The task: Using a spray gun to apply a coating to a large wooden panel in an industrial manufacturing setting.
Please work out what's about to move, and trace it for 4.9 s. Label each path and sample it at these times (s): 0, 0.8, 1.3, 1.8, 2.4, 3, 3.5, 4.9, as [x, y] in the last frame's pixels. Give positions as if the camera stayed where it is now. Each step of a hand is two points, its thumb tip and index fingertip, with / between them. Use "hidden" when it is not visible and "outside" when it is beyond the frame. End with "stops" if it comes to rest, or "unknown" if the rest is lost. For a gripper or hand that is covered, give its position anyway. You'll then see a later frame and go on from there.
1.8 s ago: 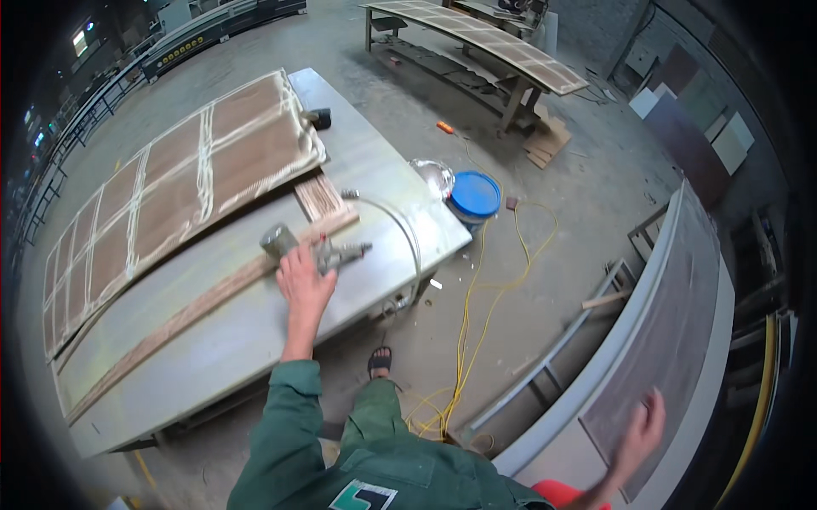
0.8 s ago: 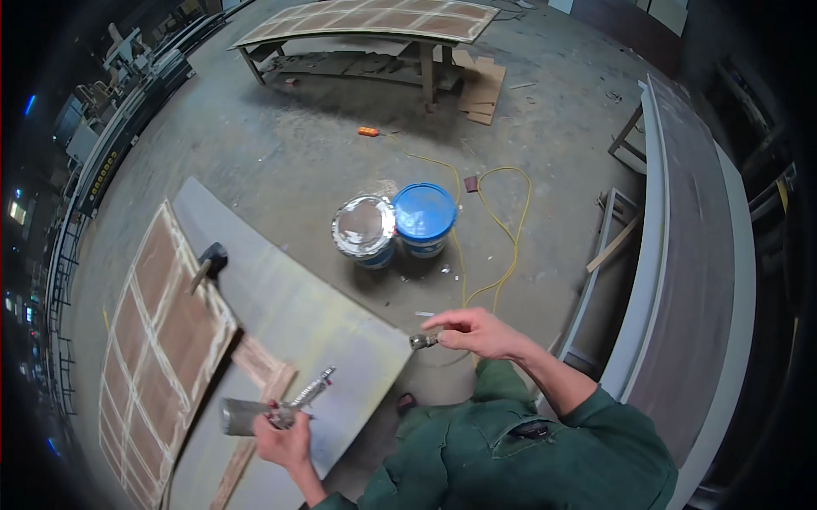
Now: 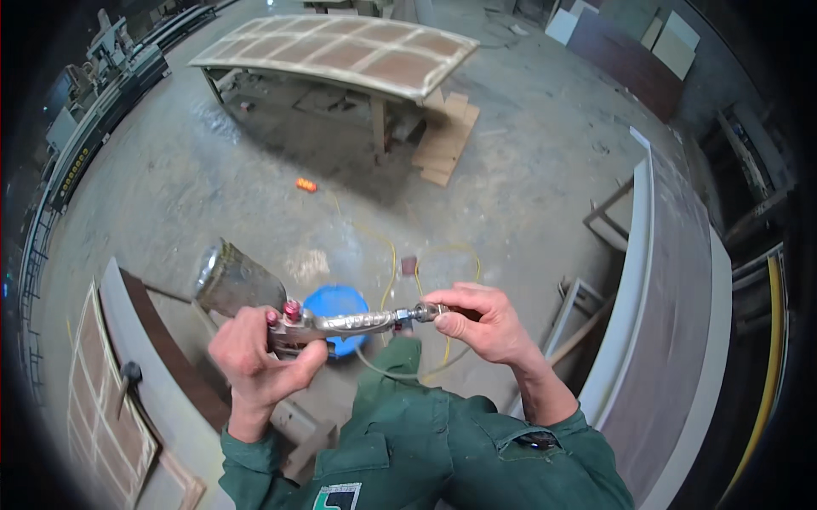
metal spray gun with cup: [283, 316] [285, 6] outside outside outside [309, 2] [296, 9] [259, 84]
air hose with metal coupler: [428, 370] [365, 74] [355, 73] [329, 50] [335, 57] [313, 119] [290, 135] [340, 97]
left hand: [306, 341]/[276, 324] [286, 26]/[280, 12] [321, 11]/[320, 4] [330, 33]/[338, 38] [343, 42]/[340, 45] [326, 33]/[335, 34] [301, 57]/[299, 56] [342, 40]/[338, 42]
right hand: [434, 322]/[423, 298] [348, 30]/[342, 29] [329, 26]/[314, 28] outside/[321, 8] [318, 17]/[316, 23] [323, 6]/[318, 16] [304, 13]/[303, 20] [262, 95]/[265, 100]

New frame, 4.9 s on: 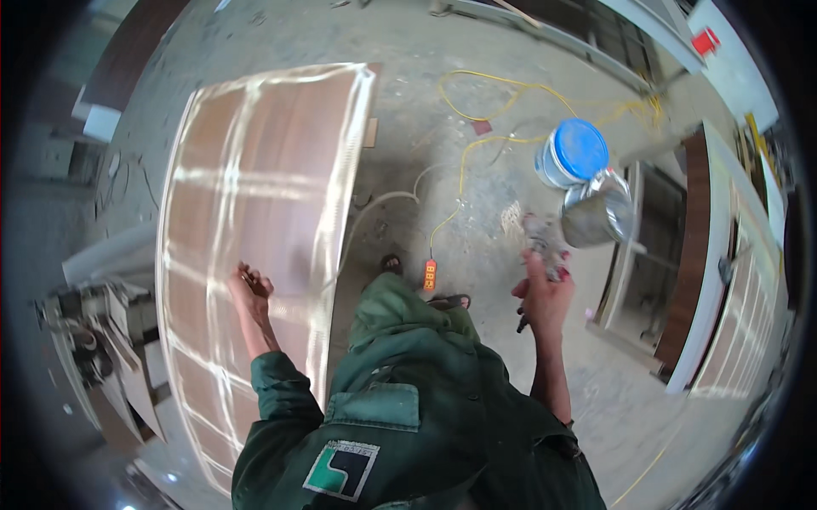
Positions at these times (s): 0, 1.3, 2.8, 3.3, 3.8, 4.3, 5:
metal spray gun with cup: [562, 242] [292, 198] [292, 225] [309, 225] [313, 235] [317, 245] [297, 200]
air hose with metal coupler: [360, 219] [418, 249] hidden hidden hidden hidden hidden
roll of masking tape: [310, 83] [310, 83] [310, 83] [310, 83] [312, 86] [277, 38] [272, 37]
left hand: [239, 257]/[245, 264] [296, 308]/[285, 326] [312, 229]/[318, 248] [329, 219]/[331, 244] [319, 221]/[316, 241] [351, 230]/[354, 250] [311, 175]/[335, 183]
right hand: [537, 254]/[528, 255] [323, 245]/[316, 227] [446, 38]/[440, 39] [352, 64]/[354, 65] [322, 94]/[321, 93] [286, 35]/[280, 47] [267, 34]/[261, 49]

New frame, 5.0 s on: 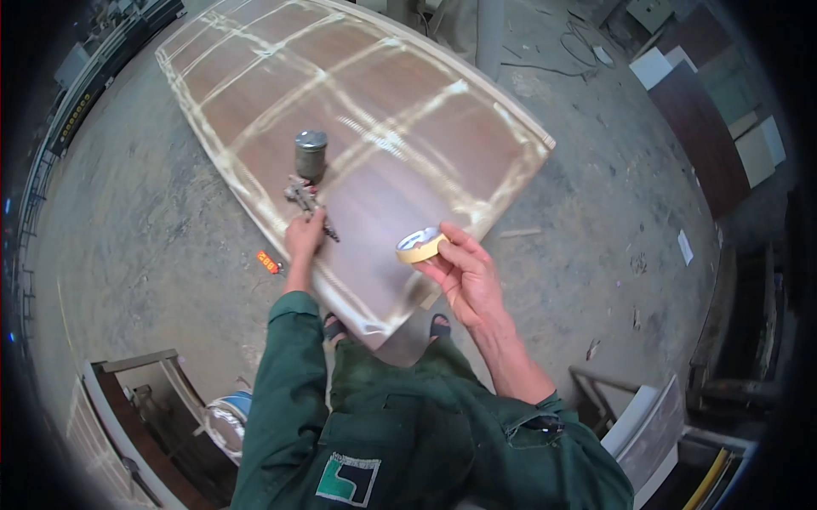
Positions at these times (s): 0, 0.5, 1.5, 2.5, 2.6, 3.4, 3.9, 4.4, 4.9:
metal spray gun with cup: [308, 186] [312, 187] [319, 183] [311, 167] stops
roll of masking tape: [420, 245] [341, 246] [333, 186] [261, 156] [268, 156] [252, 129] [251, 128] [241, 129] [237, 124]
left hand: [324, 210]/[317, 226] [324, 214]/[317, 235] [308, 218]/[292, 224] [261, 166]/[277, 161] [259, 167]/[275, 159] [233, 163]/[248, 145] [238, 149]/[250, 140] [248, 116]/[249, 137] [234, 111]/[234, 119]
right hand: [446, 243]/[439, 227] [344, 256]/[366, 229] [319, 211]/[353, 193] [249, 191]/[279, 178] [259, 194]/[285, 185] [253, 177]/[275, 155] [252, 171]/[271, 151] [237, 177]/[268, 165] [274, 226]/[283, 224]

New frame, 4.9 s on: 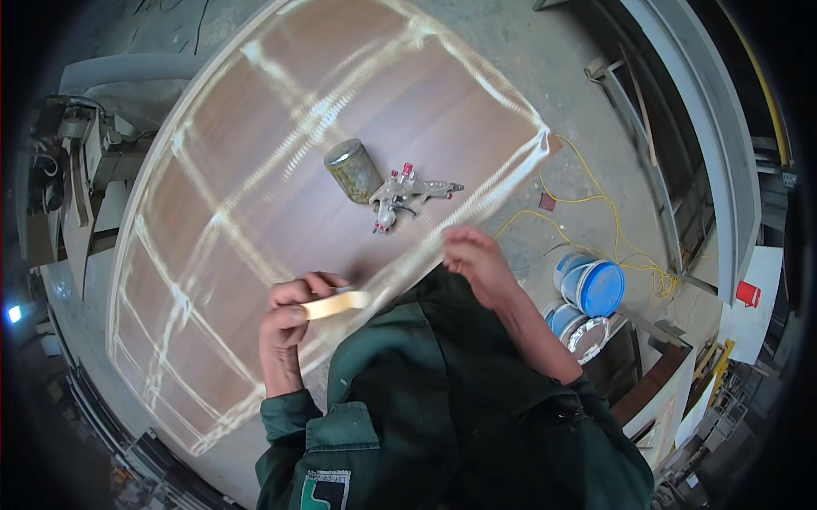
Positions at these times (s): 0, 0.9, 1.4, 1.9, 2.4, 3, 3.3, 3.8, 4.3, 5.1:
metal spray gun with cup: [387, 189] [418, 264] [442, 297] [421, 311] [427, 310] [430, 313] [427, 313] [428, 315] [423, 320] [423, 323]
roll of masking tape: [327, 305] [266, 286] [357, 259] [363, 258] [361, 253] [363, 246] [365, 243] [363, 247] [351, 233] [383, 210]
left hand: [300, 317]/[307, 317] [242, 290]/[259, 299] [347, 257]/[364, 265] [359, 252]/[376, 260] [355, 253]/[370, 260] [358, 244]/[366, 258] [360, 244]/[369, 259] [355, 255]/[360, 269] [356, 197]/[375, 216] [355, 207]/[374, 213]
right hand: [452, 244]/[446, 235] [426, 184]/[422, 185] [425, 211]/[404, 218] [406, 223]/[391, 234] [406, 223]/[391, 219] [411, 221]/[395, 218] [409, 223]/[392, 216] [408, 223]/[394, 213] [387, 232]/[381, 243] [395, 235]/[388, 244]

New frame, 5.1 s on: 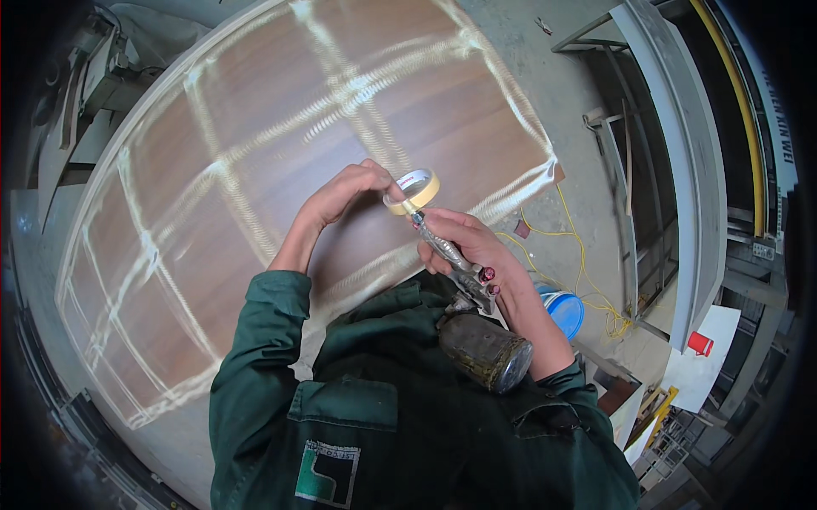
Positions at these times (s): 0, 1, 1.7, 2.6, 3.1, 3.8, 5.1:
metal spray gun with cup: [472, 300] [473, 299] [473, 299] [469, 307] [488, 309] [455, 354] [410, 472]
roll of masking tape: [411, 193] [380, 226] [427, 192] [383, 259] [467, 191] [418, 277] [471, 415]
left hand: [385, 183]/[400, 194] [371, 237]/[366, 249] [407, 155]/[415, 175] [414, 220]/[408, 237] [137, 266]/[141, 262] [442, 264]/[438, 276] [486, 415]/[481, 415]
right hand: [429, 217]/[414, 226] [437, 214]/[417, 211] [431, 218]/[424, 222] [428, 228]/[413, 217] [464, 233]/[449, 219] [465, 275]/[450, 262] [441, 463]/[438, 460]

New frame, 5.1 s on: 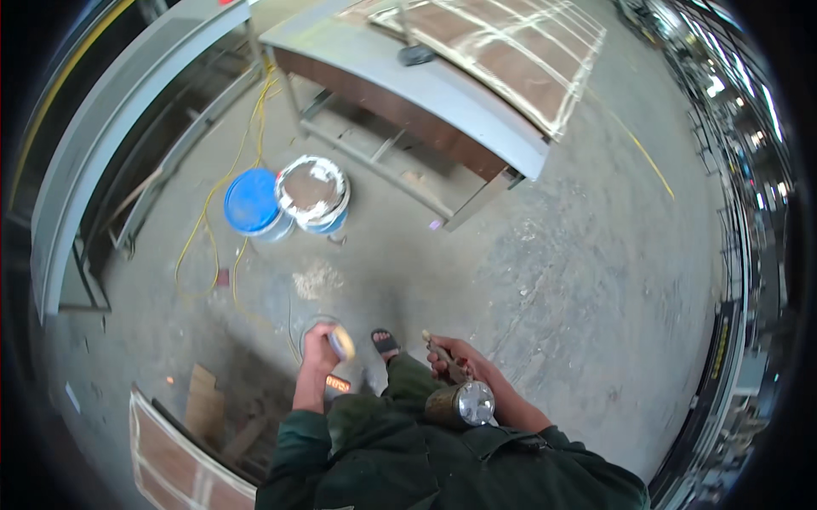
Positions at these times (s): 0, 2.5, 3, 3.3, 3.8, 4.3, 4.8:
metal spray gun with cup: [457, 385] [361, 473] [368, 495] outside outside outside outside
air hose with metal coupler: [306, 321] [307, 327] [323, 360] [302, 440] [256, 484] [273, 498] outside
left hand: [332, 319]/[339, 318] [344, 476]/[358, 470] [353, 500]/[354, 491] outside outside outside outside
right hand: [435, 336]/[431, 342] [321, 380]/[320, 379] [316, 393]/[313, 392] [280, 460]/[273, 460] outside outside outside

